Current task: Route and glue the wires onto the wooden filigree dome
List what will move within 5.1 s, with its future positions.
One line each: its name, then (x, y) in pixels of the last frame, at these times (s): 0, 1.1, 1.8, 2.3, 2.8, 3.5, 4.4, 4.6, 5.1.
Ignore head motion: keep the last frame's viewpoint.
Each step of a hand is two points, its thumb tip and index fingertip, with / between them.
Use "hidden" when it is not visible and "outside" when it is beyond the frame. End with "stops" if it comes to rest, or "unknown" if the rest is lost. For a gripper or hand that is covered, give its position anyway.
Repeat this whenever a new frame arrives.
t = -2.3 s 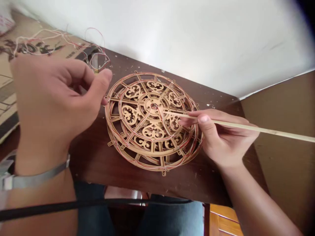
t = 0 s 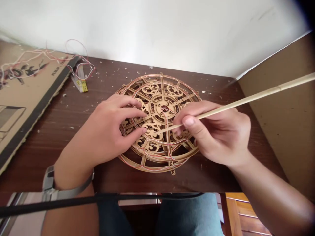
round wooden filigree dome with wires: (160, 117) (161, 116) (162, 115) (163, 114) (168, 114) (165, 114) (170, 116) (169, 117) (160, 119)
long thin bamboo stick: (237, 104) (238, 98) (312, 75) (307, 71) (311, 68) (313, 65) (303, 66) (288, 73) (234, 104)
left hand: (145, 125)/(148, 120) (145, 123)/(147, 121) (158, 136)/(160, 141) (159, 136)/(158, 145) (164, 121)/(162, 132) (168, 132)/(163, 142) (118, 102)/(114, 85) (125, 104)/(132, 106) (138, 128)/(144, 137)
right hand: (180, 122)/(178, 129) (200, 101)/(190, 112) (238, 79)/(214, 96) (231, 77)/(209, 95) (239, 73)/(211, 93) (240, 69)/(211, 90) (236, 71)/(211, 90) (226, 81)/(205, 96) (175, 134)/(173, 134)

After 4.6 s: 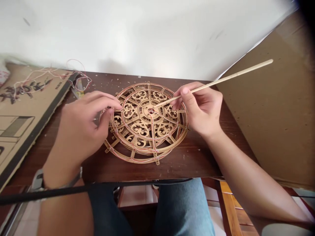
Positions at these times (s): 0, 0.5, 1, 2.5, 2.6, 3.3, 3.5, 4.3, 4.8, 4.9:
long thin bamboo stick: (214, 83) (181, 104) (176, 109) (192, 121) (192, 120) (191, 135) (187, 124) (190, 125) (191, 126) (191, 128)
left hand: (115, 109)/(121, 111) (128, 128)/(134, 136) (128, 129)/(135, 137) (131, 131)/(135, 139) (131, 132)/(135, 139) (133, 132)/(135, 140) (135, 132)/(134, 141) stops
right hand: (180, 89)/(174, 100) (150, 128)/(152, 129) (154, 123)/(148, 131) (158, 136)/(155, 136) (157, 137)/(155, 138) (155, 144)/(154, 144) (158, 138)/(157, 139) (156, 139)/(156, 142) (155, 140)/(155, 141) (154, 141)/(155, 142)

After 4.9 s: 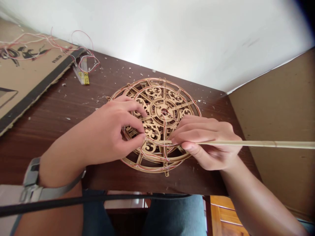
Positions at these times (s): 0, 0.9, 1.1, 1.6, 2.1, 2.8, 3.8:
long thin bamboo stick: (237, 143) (214, 122) (219, 129) (209, 123) (196, 126) (195, 122) (194, 117)
left hand: (146, 132)/(139, 143) (145, 134)/(143, 140) (144, 134)/(143, 139) (146, 131)/(140, 138) (167, 84)/(153, 92) (140, 64)/(135, 75) (153, 132)/(166, 113)
right hand: (175, 148)/(175, 150) (173, 131)/(171, 138) (174, 136)/(173, 142) (174, 132)/(170, 139) (171, 131)/(168, 141) (169, 130)/(168, 136) (167, 129)/(168, 123)

